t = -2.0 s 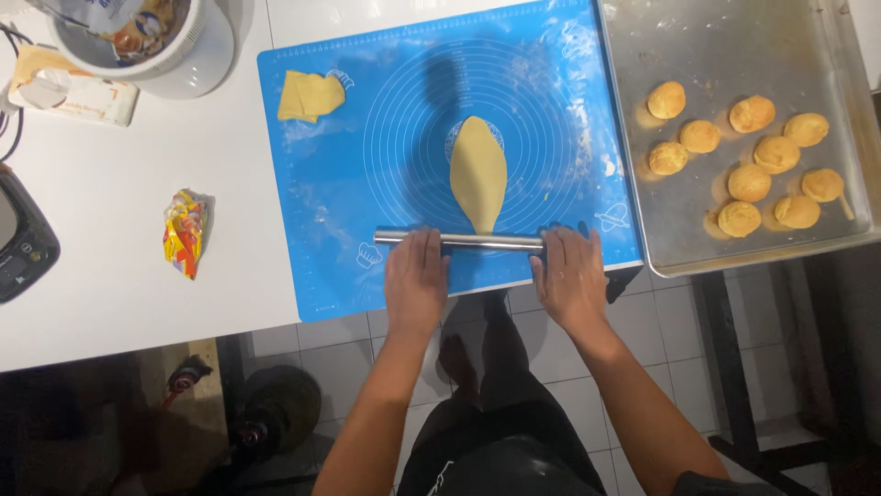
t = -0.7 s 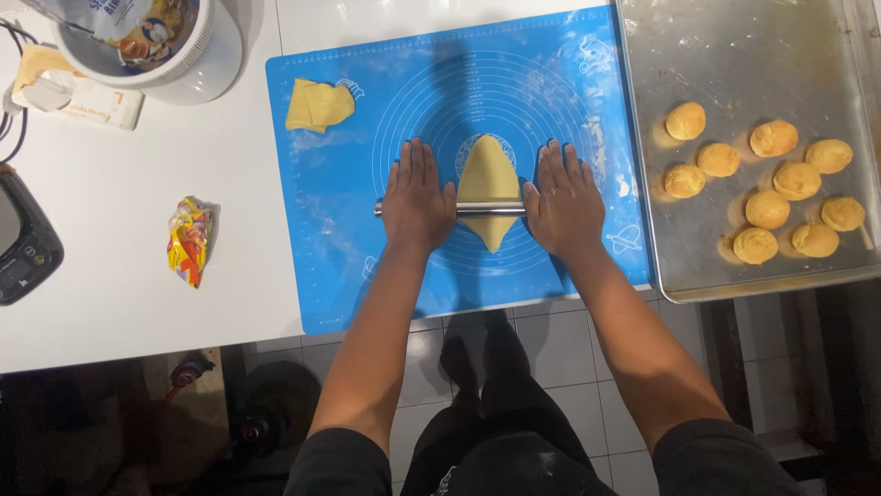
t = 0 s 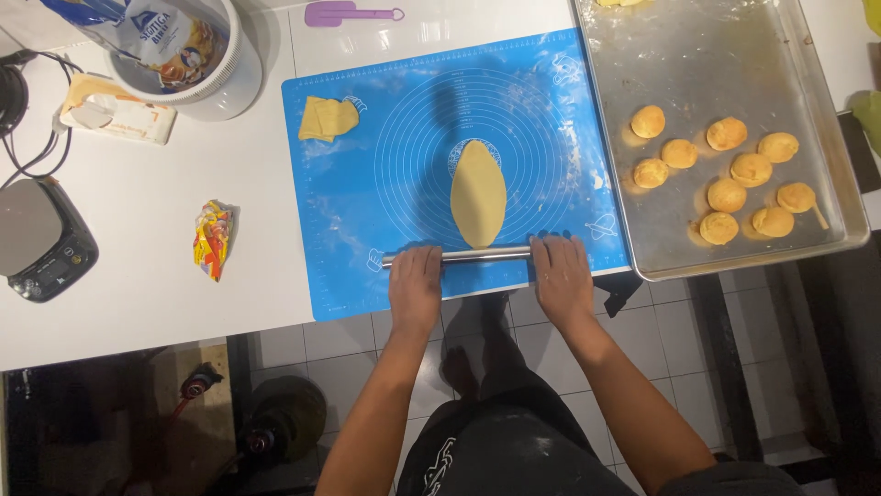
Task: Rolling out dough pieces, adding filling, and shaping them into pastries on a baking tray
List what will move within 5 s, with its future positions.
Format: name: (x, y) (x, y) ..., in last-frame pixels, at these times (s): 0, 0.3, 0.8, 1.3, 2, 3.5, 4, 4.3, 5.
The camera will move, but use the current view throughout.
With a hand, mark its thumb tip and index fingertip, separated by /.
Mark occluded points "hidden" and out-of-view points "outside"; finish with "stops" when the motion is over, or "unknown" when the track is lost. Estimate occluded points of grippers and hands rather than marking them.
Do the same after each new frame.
steel rolling pin: (482, 255) (484, 208) (479, 154) (476, 148) (470, 87) (476, 135) (469, 98) (468, 78) (459, 78)
oval pastry dough: (478, 193) (479, 191) (479, 190) (477, 180) (474, 161) (475, 168) stops
yellow margarine packet: (212, 238) (212, 238) (212, 238) (212, 238) (212, 238) (212, 238) (212, 238) (212, 238) (214, 219)
left hand: (439, 271)/(436, 252) (431, 215)/(435, 207) (450, 122)/(428, 97) (449, 133)/(427, 109) (432, 12)/outside (457, 129)/(430, 93) (446, 42)/(422, 18) (445, 35)/(434, 44) (244, 213)/(140, 203)
right hand: (541, 262)/(535, 239) (540, 211)/(532, 197) (516, 124)/(543, 95) (516, 118)/(541, 90) outside (509, 106)/(535, 68) (480, 45)/(516, 11) (485, 19)/(498, 22) (489, 183)/(504, 141)

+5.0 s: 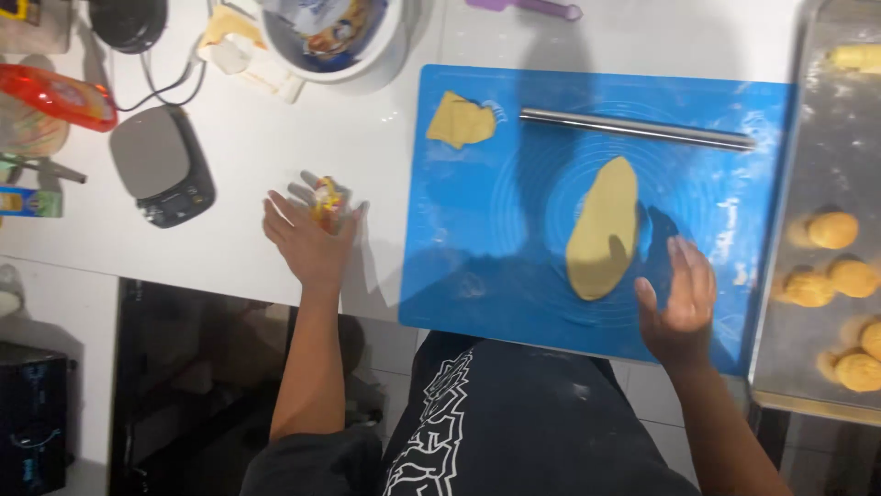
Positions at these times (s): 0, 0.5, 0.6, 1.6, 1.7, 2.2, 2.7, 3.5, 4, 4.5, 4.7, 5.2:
yellow margarine packet: (325, 201) (435, 248) (449, 257) (671, 323) (656, 318) (624, 285) (616, 275) (626, 271) (605, 266) (627, 270) (625, 269) (620, 265)
left hand: (359, 214)/(272, 192) (415, 279)/(410, 258) (433, 288)/(418, 263) (398, 257)/(379, 233) stops
right hand: (635, 287)/(667, 243) (386, 278)/(424, 230) (400, 276)/(436, 240) (673, 314)/(687, 287) (614, 328)/(657, 291) (625, 306)/(623, 294) (618, 287)/(628, 272) (627, 277)/(642, 266) (611, 269)/(628, 268) (628, 274)/(643, 268) stops

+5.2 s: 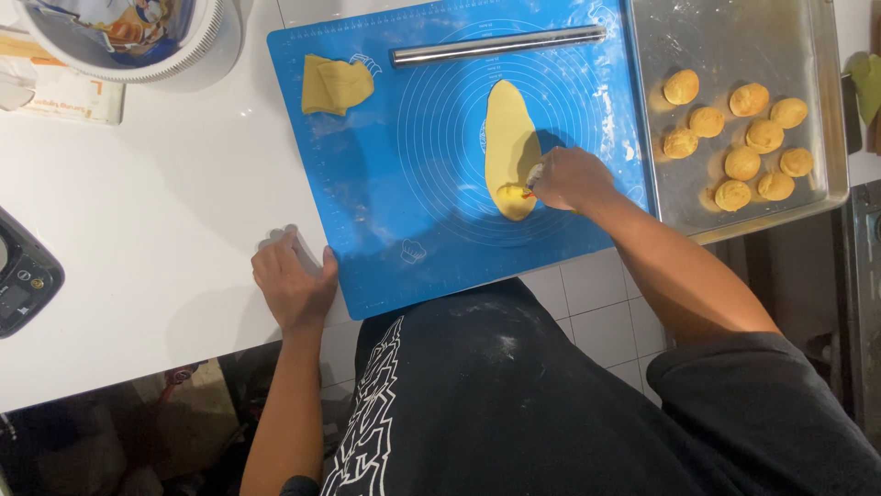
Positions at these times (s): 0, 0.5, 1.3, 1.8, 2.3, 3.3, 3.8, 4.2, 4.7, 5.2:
yellow margarine packet: (534, 178) (547, 177) (251, 251) stops
left hand: (327, 246)/(294, 233) (329, 247)/(295, 235) (375, 318)/(365, 317) (514, 230)/(503, 218) (517, 214)/(506, 213) (512, 215)/(511, 218) (494, 166)/(500, 165) (494, 179)/(504, 166) (495, 192)/(496, 188) (504, 199)/(508, 176)
right hand: (542, 179)/(553, 179) (553, 182)/(558, 172) (273, 269)/(268, 236) (531, 228)/(526, 222) (526, 218)/(534, 208) (547, 212)/(544, 213) (541, 157)/(534, 159) (529, 185)/(529, 167) (533, 187)/(531, 180) (525, 193)/(527, 175)

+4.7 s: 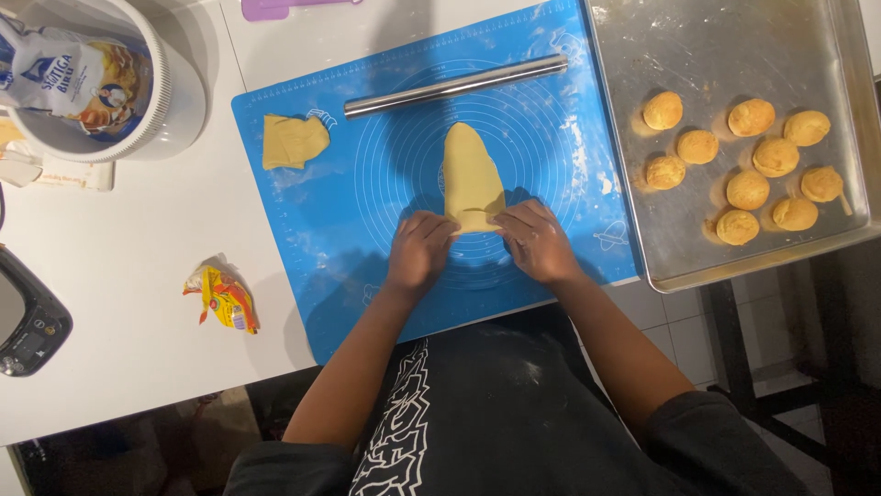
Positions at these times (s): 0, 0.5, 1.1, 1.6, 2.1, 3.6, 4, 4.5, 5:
oval pastry dough: (472, 179) (471, 179) (470, 173) (468, 166) (468, 164) hidden (456, 102) (449, 79) (452, 101)
left hand: (457, 234)/(458, 230) (468, 240)/(468, 218) (449, 215)/(446, 193) (477, 235)/(462, 189) (483, 237)/(455, 192) (445, 100)/(417, 71) (453, 128)/(441, 83) (454, 115)/(412, 31) (443, 118)/(438, 95)
right hand: (494, 228)/(492, 221) (477, 238)/(478, 220) (503, 213)/(498, 196) (463, 253)/(487, 193) (461, 246)/(492, 188) (433, 92)/(460, 50) (474, 93)/(466, 54) (497, 34)/outside (462, 124)/(454, 75)

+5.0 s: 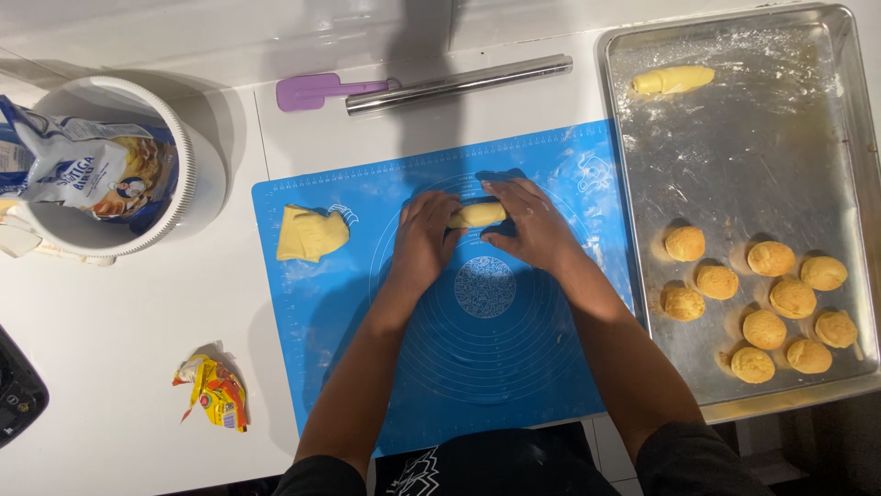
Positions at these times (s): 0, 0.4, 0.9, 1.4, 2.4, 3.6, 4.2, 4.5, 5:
oval pastry dough: (478, 215) (487, 235) (737, 125) (768, 69) (800, 62) hidden (714, 98) (714, 98) hidden
folded dough piece: (311, 233) (311, 233) (311, 233) (311, 233) (311, 233) (308, 235) (328, 237) (318, 233) (301, 236)
left hand: (466, 229)/(463, 208) (471, 248)/(476, 214) (715, 141)/(717, 107) (741, 81)/(749, 58) (752, 84)/(791, 25) outside/(197, 490) (306, 254)/(312, 237) (317, 249)/(310, 229) (327, 252)/(315, 244)
right hand: (485, 236)/(482, 191) (494, 245)/(493, 222) (766, 138)/(766, 105) (795, 66)/(808, 52) outside (323, 234)/(326, 217) (344, 231)/(344, 217) (331, 249)/(330, 224) (360, 94)/(356, 59)

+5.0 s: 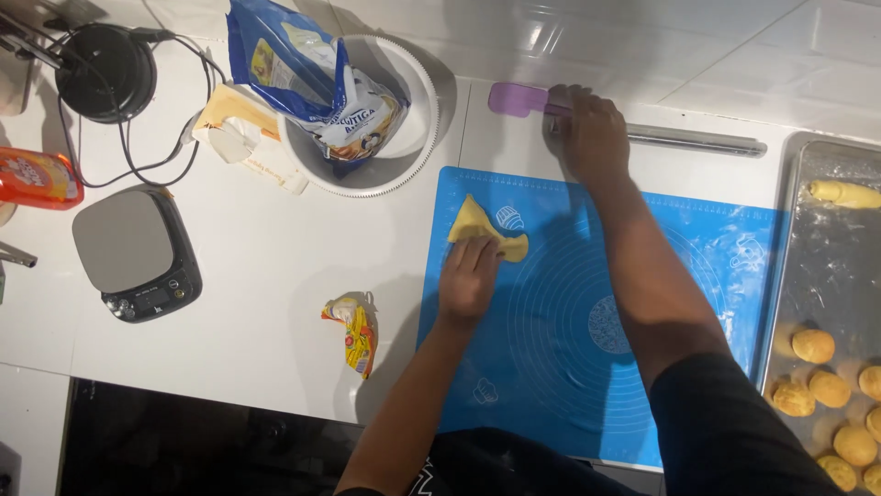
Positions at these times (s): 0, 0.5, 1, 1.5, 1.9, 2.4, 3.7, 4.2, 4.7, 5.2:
purple spatula: (534, 102) (512, 117) (482, 219) (489, 231) (487, 229) (488, 227) (501, 203) (528, 158) (503, 218) (476, 213)
folded dough piece: (486, 230) (486, 233) (483, 233) (482, 232) (482, 233) (482, 231) (499, 222) (523, 188) (520, 210) (510, 206)
small dough scrap: hidden hidden hidden hidden hidden hidden hidden (486, 208) (470, 239) (442, 264)
left hand: (503, 252)/(497, 242) (474, 250)/(460, 232) (466, 247)/(437, 215) (475, 256)/(474, 251) (472, 248)/(470, 248) (476, 252)/(474, 251) (475, 227)/(475, 200) (475, 227)/(473, 211) (470, 255)/(464, 238) (446, 270)/(442, 258)
right hand: (565, 119)/(574, 88) (531, 126)/(533, 105) (511, 205)/(499, 213) (505, 218)/(494, 223) (499, 214)/(493, 218) (495, 212)/(497, 216) (498, 194)/(503, 194) (534, 149)/(540, 150) (504, 240)/(505, 231) (484, 235)/(483, 229)

